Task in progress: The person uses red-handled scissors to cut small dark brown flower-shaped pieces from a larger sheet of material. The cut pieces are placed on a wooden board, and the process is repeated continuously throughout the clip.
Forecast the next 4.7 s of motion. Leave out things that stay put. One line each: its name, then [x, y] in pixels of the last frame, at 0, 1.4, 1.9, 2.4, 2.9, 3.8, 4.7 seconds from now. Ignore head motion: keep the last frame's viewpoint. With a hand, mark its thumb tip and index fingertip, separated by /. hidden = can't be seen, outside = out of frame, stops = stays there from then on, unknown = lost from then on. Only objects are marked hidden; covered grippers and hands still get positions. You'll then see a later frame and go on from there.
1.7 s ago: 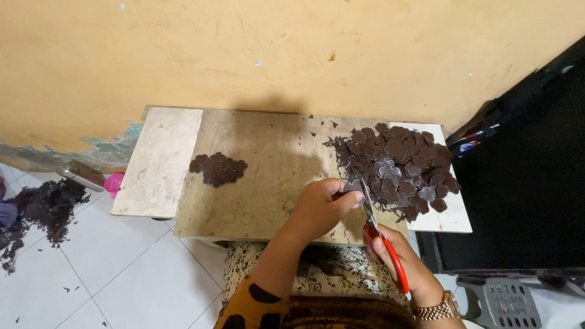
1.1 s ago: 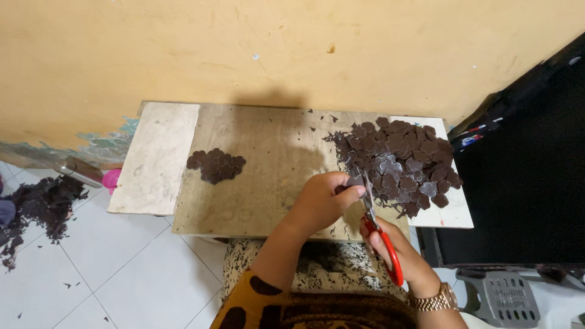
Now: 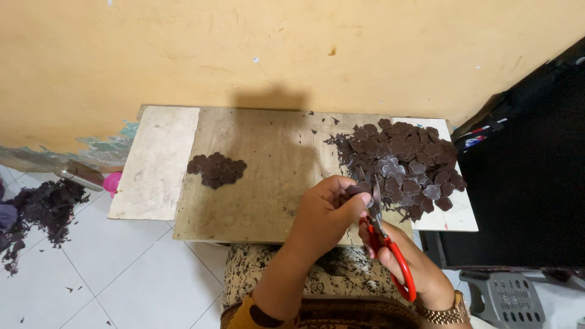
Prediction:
red-handled scissors: [379, 233] [382, 238] [380, 238] [381, 239] [382, 238] [382, 243] [382, 245]
dark brown flower-shaped piece: [360, 193] [363, 199] [363, 201] [362, 203] [365, 206] [363, 205] [359, 206]
left hand: [364, 200]/[363, 195] [366, 205]/[364, 203] [362, 205]/[359, 202] [364, 208]/[358, 202] [362, 214]/[360, 204] [365, 216]/[358, 201] [363, 216]/[352, 204]
right hand: [386, 247]/[358, 234] [386, 252]/[364, 241] [393, 254]/[356, 239] [383, 258]/[359, 240] [411, 265]/[350, 239] [387, 268]/[362, 241] [393, 268]/[369, 257]

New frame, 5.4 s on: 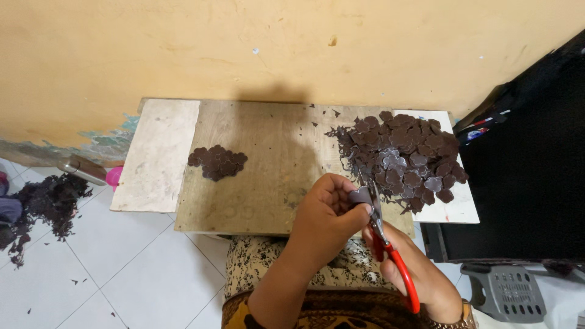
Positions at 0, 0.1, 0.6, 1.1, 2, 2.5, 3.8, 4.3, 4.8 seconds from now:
red-handled scissors: [381, 236] [382, 236] [383, 235] [383, 234] [385, 234] [384, 234] [385, 235] [384, 237] [388, 225]
dark brown flower-shaped piece: [361, 197] [361, 197] [368, 201] [369, 204] [374, 216] [373, 213] [372, 214] [368, 215] [360, 202]
left hand: [366, 208]/[356, 193] [366, 208]/[356, 193] [369, 209]/[363, 198] [371, 212]/[364, 204] [372, 215]/[364, 209] [371, 210]/[365, 205] [369, 207]/[366, 203] stops
right hand: [388, 260]/[366, 244] [389, 256]/[366, 245] [398, 261]/[360, 242] [396, 260]/[359, 241] [394, 261]/[364, 248] [385, 250]/[366, 243] [392, 253]/[371, 251] [390, 252]/[382, 258] [389, 236]/[366, 243]

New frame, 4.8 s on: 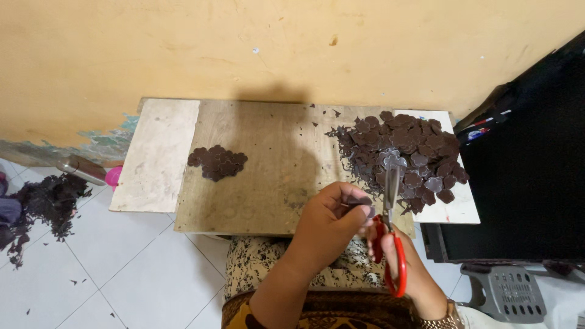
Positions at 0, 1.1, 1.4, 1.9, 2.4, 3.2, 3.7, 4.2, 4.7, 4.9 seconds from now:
red-handled scissors: [388, 225] [359, 249] [361, 257] [357, 264] [357, 247] [396, 258] [403, 272] [400, 273] [391, 261] [389, 258]
dark brown flower-shaped piece: [361, 204] [234, 174] [233, 163] [245, 166] [250, 165] stops
heap of dark brown trimmings: [346, 145] [346, 145] [346, 145] [346, 145] [346, 145] [354, 154] [346, 167] [364, 160] [366, 172] [364, 166]
left hand: [366, 209]/[366, 200] [242, 176]/[235, 172] [234, 170]/[205, 154] [240, 174]/[210, 158] [299, 198]/[262, 172] [373, 183]/[338, 158] [336, 138]/[306, 109] [377, 169]/[359, 140] [387, 202]/[355, 165] [398, 224]/[361, 177]
right hand: [389, 237]/[366, 243] [344, 250]/[349, 238] [349, 261]/[355, 256] [342, 263]/[350, 266] [342, 245]/[349, 250] [376, 254]/[376, 254] [380, 255]/[381, 251] [381, 259]/[383, 255] [371, 256]/[372, 262] [369, 254]/[371, 262]

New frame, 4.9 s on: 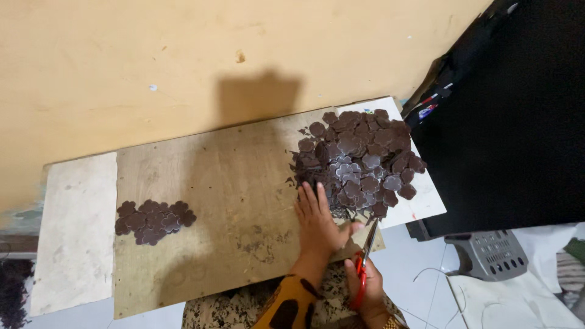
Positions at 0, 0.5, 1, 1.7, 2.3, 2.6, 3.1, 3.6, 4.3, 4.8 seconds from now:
red-handled scissors: [365, 258] [361, 255] [362, 253] [365, 255] [364, 256] [360, 253] [385, 215] [427, 200] [455, 219] [448, 212]
dark brown flower-shaped piece: hidden hidden hidden hidden [339, 185] [344, 178] [345, 195] [353, 203] [358, 211] [362, 220]
heap of dark brown trimmings: [312, 176] [306, 166] [301, 179] stops
left hand: [364, 223]/[317, 182] [314, 165]/[305, 149] [288, 169]/[293, 166] [334, 198]/[320, 178] [353, 193]/[350, 183] [346, 180]/[349, 171] [341, 207]/[334, 184] [344, 233]/[321, 195] [343, 222]/[342, 198] [350, 234]/[351, 207]
right hand: [345, 259]/[348, 266] [342, 258]/[344, 261] [342, 256]/[343, 260] [345, 251]/[349, 257] [342, 251]/[347, 261] [339, 243]/[344, 250] [358, 218]/[356, 230] [370, 209]/[386, 208] [389, 224]/[410, 226] [386, 224]/[407, 223]

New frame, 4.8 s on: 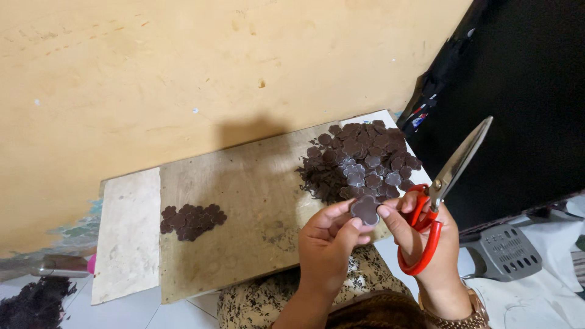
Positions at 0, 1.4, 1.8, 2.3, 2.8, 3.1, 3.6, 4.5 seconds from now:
red-handled scissors: [434, 196] [438, 217] [428, 200] [397, 223] [370, 242] [369, 241] [368, 241] [367, 252]
dark brown flower-shaped piece: [366, 210] [354, 208] [359, 213] [344, 208] [342, 207] [342, 206] [344, 206] [336, 209]
left hand: [356, 222]/[356, 201] [344, 220]/[344, 195] [349, 228]/[350, 199] [345, 215]/[349, 211] [343, 213]/[339, 211] [343, 213]/[339, 212] [344, 212]/[340, 214] [341, 219]/[334, 207]
right hand: [386, 212]/[403, 209] [388, 219]/[402, 227] [377, 219]/[395, 216] [369, 244]/[371, 239] [359, 260]/[349, 248] [362, 254]/[355, 259] [364, 251]/[358, 261] [371, 265]/[356, 269]

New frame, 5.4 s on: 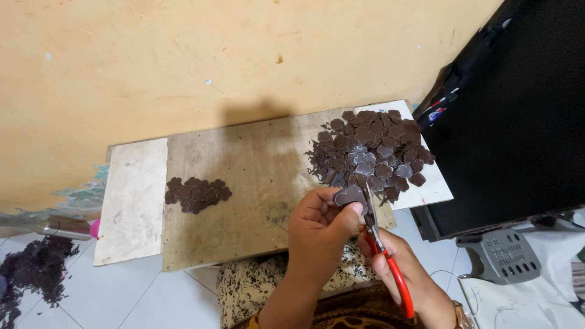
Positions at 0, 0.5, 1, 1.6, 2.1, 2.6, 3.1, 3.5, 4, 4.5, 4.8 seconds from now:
dark brown flower-shaped piece: [351, 198] [353, 197] [349, 198] [347, 200] [349, 202] [348, 203] [351, 203] [353, 209] [355, 211] [354, 211] [357, 216]
left hand: [354, 209]/[350, 200] [355, 207]/[349, 199] [352, 206]/[344, 204] [350, 208]/[344, 204] [351, 210]/[345, 208] [351, 210]/[344, 207] [352, 207]/[346, 208] [354, 213]/[350, 208] [356, 217]/[352, 211] stops
right hand: [379, 255]/[370, 259] [383, 251]/[366, 260] [381, 257]/[363, 261] [378, 255]/[371, 264] [382, 259]/[366, 260] [378, 258]/[365, 258] [382, 255]/[369, 258] [387, 256]/[367, 260] [387, 256]/[364, 260] [386, 256]/[357, 241] [388, 263]/[365, 259]

